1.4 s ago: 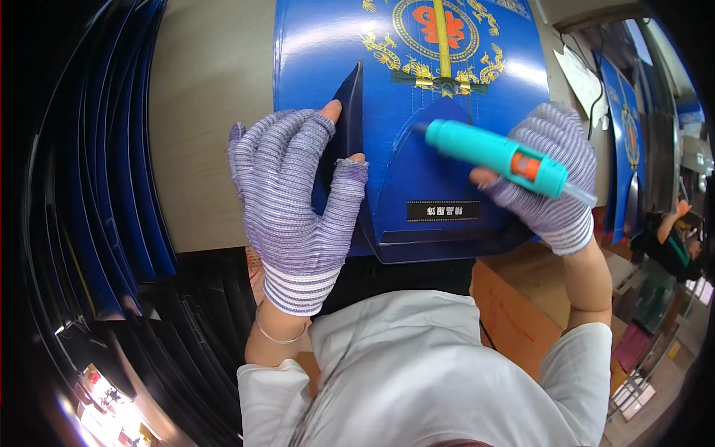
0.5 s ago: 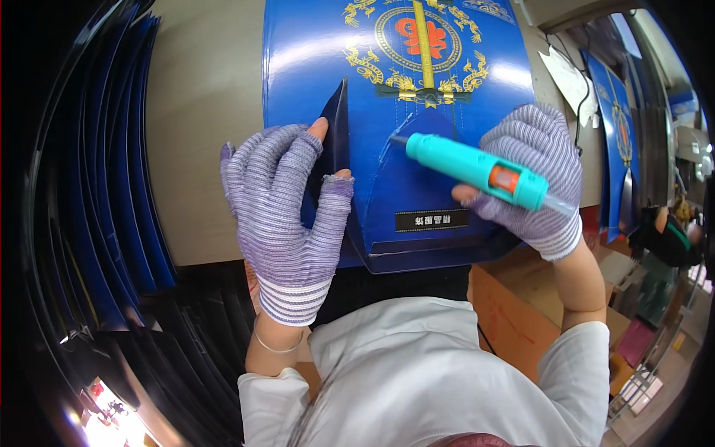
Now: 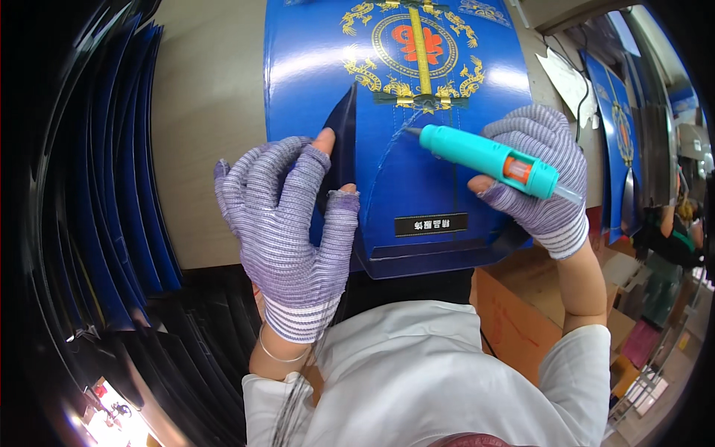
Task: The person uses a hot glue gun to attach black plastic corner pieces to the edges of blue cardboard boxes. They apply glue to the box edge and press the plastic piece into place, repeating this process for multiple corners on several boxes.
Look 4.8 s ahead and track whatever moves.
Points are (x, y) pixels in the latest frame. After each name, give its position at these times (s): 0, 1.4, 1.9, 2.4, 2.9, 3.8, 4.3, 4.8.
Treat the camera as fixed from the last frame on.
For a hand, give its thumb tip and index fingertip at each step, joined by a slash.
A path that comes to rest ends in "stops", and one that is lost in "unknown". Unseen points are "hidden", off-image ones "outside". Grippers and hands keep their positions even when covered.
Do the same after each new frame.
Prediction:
teal hot glue gun: (494, 161) (530, 127) (505, 126) (511, 127) (536, 147) (521, 140) (544, 174) (548, 196)
left hand: (347, 191)/(328, 140) (380, 176)/(383, 142) (375, 175)/(381, 145) (371, 171)/(381, 141) (375, 168)/(379, 142) stops
right hand: (456, 188)/(492, 153) (496, 154)/(519, 126) (479, 152)/(507, 125) (476, 151)/(508, 126) (501, 169)/(532, 145) (497, 157)/(521, 132) (517, 184)/(540, 151) (531, 214)/(549, 174)

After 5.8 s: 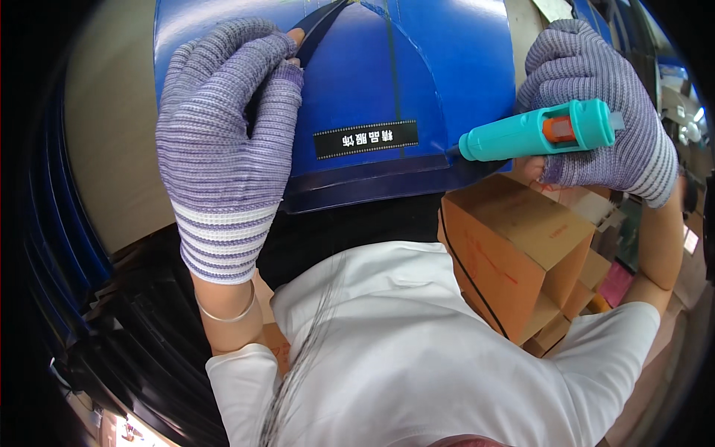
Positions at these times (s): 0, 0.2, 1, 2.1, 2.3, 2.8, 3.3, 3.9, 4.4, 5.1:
teal hot glue gun: (538, 132) (533, 131) (609, 45) (590, 40) stops
dark curved collar strip: (369, 184) (370, 183) (357, 174) (377, 168) (372, 170) (367, 174) (371, 172) stops
left hand: (284, 69)/(286, 37) (283, 70)/(288, 37) (271, 63)/(281, 31) (291, 61)/(289, 36) (290, 62)/(288, 35) (291, 67)/(290, 35) (294, 65)/(301, 27) (318, 55)/(332, 13) (322, 58)/(332, 14) (314, 51)/(329, 13)
right hand: (553, 176)/(532, 96) (554, 175)/(545, 98) (599, 43)/(590, 41) (463, 94)/(473, 38) (444, 88)/(435, 35) (410, 43)/(393, 7) (407, 44)/(383, 3) (394, 43)/outside (390, 48)/(373, 8) (392, 39)/(382, 13)

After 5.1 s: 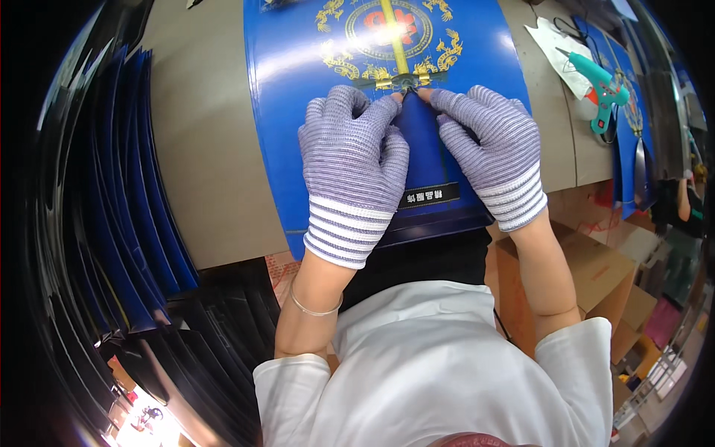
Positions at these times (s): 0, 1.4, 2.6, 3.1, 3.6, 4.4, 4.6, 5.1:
teal hot glue gun: (601, 84) (601, 84) (601, 84) (619, 85) (517, 177) (501, 154) (540, 135) (541, 135)
blue printed cardboard sheet: (391, 78) (646, 131) (632, 115) stops
dark curved collar strip: (429, 226) (669, 238) (659, 188) stops
dark curved collar strip: hidden outside outside outside (433, 111) (428, 109) (427, 105) (429, 101)
left hand: (384, 132)/(393, 101) (646, 168)/(639, 154) outside outside (352, 172)/(355, 155) (348, 168)/(352, 147) stops
right hand: (440, 121)/(432, 98) (667, 172)/(668, 160) (606, 140)/(617, 131) (596, 96)/(598, 86) (484, 192)/(508, 168) (475, 172)/(502, 148) (507, 154)/(531, 136) (508, 154)/(534, 140)

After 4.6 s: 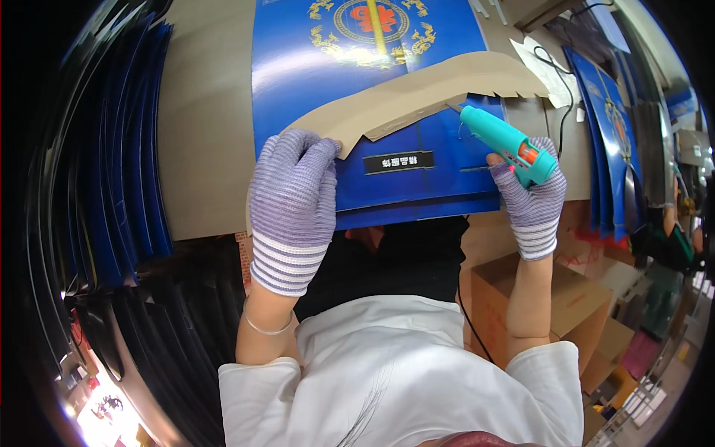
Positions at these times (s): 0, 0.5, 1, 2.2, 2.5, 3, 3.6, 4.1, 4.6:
teal hot glue gun: (509, 143) (511, 143) (520, 139) (480, 156) (512, 143) (594, 115) (578, 102) stops
dark curved collar strip: (400, 101) (403, 99) (408, 98) (411, 96) (407, 97) (388, 41) (386, 146) (379, 141) (408, 198)
left hand: (324, 158)/(331, 141) (322, 158)/(329, 142) (318, 158)/(328, 142) (312, 158)/(324, 142) (308, 159)/(319, 144) (243, 143)/(252, 124) (255, 121)/(262, 90) (302, 171)/(314, 132) (341, 224)/(352, 212)
right hand: (479, 164)/(504, 149) (480, 163)/(506, 153) (491, 155)/(516, 154) (451, 173)/(483, 161) (482, 157)/(513, 160) (583, 116)/(582, 116) (527, 168)/(541, 137) (463, 147)/(448, 120) (471, 203)/(470, 197)

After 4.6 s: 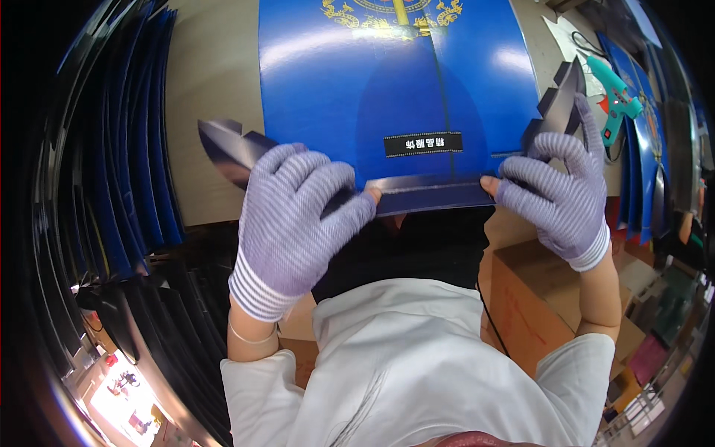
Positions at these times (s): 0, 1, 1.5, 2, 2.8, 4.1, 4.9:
dark curved collar strip: (430, 194) (427, 187) (403, 194) (408, 190) (420, 188) (412, 170) (410, 167)
left hand: (357, 212)/(369, 200) (361, 214)/(374, 184) (366, 213)/(367, 190) (366, 216)/(367, 186) (359, 202)/(361, 184) (350, 126)/(304, 75) (364, 71)/(341, 50)
right hand: (499, 194)/(498, 187) (497, 182)/(483, 168) (412, 192)/(394, 182) (463, 183)/(427, 168) (489, 181)/(478, 179) (472, 131)/(483, 67) (448, 68)/(463, 46)

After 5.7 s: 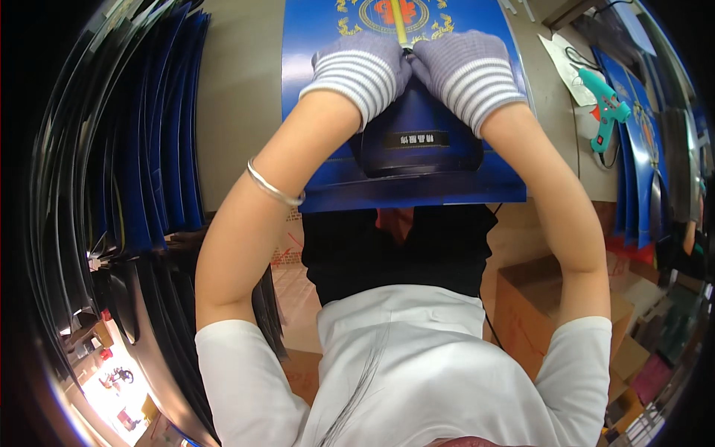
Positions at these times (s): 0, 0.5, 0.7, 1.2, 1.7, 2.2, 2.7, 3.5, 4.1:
teal hot glue gun: (607, 103) (607, 103) (607, 103) (607, 103) (607, 103) (619, 89) (435, 177) (443, 169) (445, 157)
dark curved collar strip: (418, 165) (420, 197) (422, 197) (419, 203) (413, 205) (417, 206) (389, 209) (398, 203) (399, 202)
left hand: (401, 62)/(382, 60) (401, 90)/(379, 86) (386, 96)/(372, 71) (361, 143)/(365, 104) (334, 132)/(322, 93) (321, 133)/(301, 101) (329, 136)/(309, 100) stops
right hand: (414, 57)/(430, 59) (418, 80)/(441, 87) (435, 91)/(446, 66) (468, 140)/(458, 106) (590, 131)/(589, 129) (609, 107)/(605, 95) (413, 206)/(440, 158) (421, 203)/(441, 159) (425, 173)/(453, 141)

